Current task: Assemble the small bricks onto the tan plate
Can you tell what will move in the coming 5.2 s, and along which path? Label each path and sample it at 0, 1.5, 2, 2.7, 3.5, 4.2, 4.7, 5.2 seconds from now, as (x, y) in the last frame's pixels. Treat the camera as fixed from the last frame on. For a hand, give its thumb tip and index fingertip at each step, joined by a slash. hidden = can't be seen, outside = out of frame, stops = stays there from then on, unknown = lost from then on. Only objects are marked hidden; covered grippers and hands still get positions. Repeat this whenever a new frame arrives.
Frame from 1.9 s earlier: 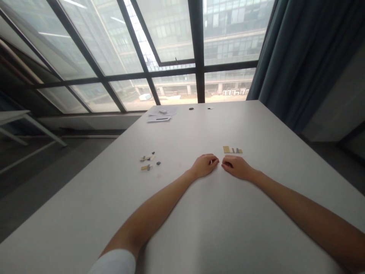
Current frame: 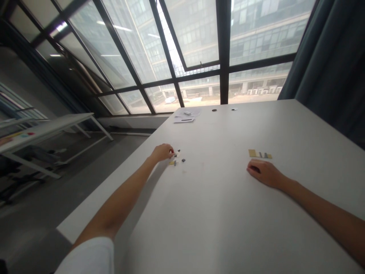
small cream brick: (173, 155) (246, 162) (247, 164) (246, 164) (246, 165) (246, 166) (275, 143) (274, 154)
left hand: (174, 154)/(173, 154) (245, 162)/(241, 165) (248, 164)/(243, 166) (244, 168)/(244, 161) (243, 169)/(243, 164) (243, 169)/(244, 164) (238, 164)/(243, 164) (237, 164)/(242, 164)
right hand: (249, 168)/(251, 172) (244, 168)/(244, 161) (247, 168)/(245, 165) (248, 167)/(246, 164) (248, 169)/(246, 166) (249, 170)/(246, 167) (275, 144)/(275, 142) (275, 155)/(274, 154)

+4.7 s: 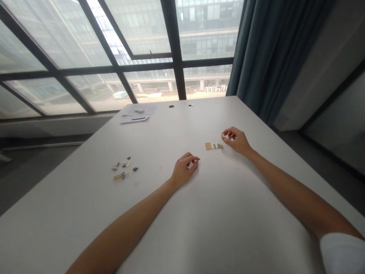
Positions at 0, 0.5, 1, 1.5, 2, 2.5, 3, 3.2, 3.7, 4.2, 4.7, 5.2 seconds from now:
small cream brick: (223, 136) (225, 145) stops
right hand: (224, 137)/(224, 135) (226, 146)/(225, 145) (227, 147)/(226, 146) (226, 147)/(225, 147) (226, 147)/(225, 147) (226, 147)/(225, 147) (227, 147)/(225, 147) (227, 147)/(225, 147) (227, 141)/(226, 142) (208, 158)/(211, 162) (205, 167)/(210, 169) (205, 166)/(210, 169)

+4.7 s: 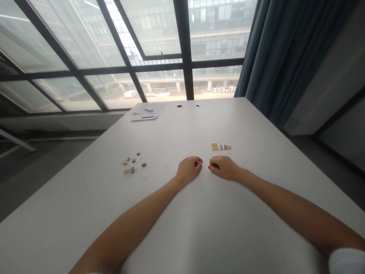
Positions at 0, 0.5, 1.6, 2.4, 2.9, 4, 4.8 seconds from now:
small tan rectangular brick: (128, 171) (128, 171) (128, 171) (128, 171) (128, 171) (139, 161) (202, 157)
left hand: (199, 163)/(202, 164) (199, 164)/(202, 164) (200, 164)/(203, 164) (149, 150)/(150, 147) (127, 174)/(128, 169) (139, 162)/(139, 161) (203, 159)/(200, 158)
right hand: (211, 167)/(216, 170) (211, 166)/(216, 169) (211, 166)/(216, 170) (212, 166)/(216, 170) (212, 166)/(217, 169) (211, 166)/(216, 169) (210, 161)/(209, 153)

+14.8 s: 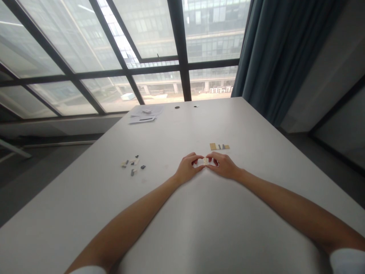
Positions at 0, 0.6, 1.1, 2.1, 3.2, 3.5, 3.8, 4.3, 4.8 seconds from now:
small tan rectangular brick: (205, 161) (205, 163) (214, 153) stops
right hand: (207, 165)/(207, 161) (209, 166)/(206, 161) (215, 155)/(214, 152) (214, 155)/(216, 155) stops

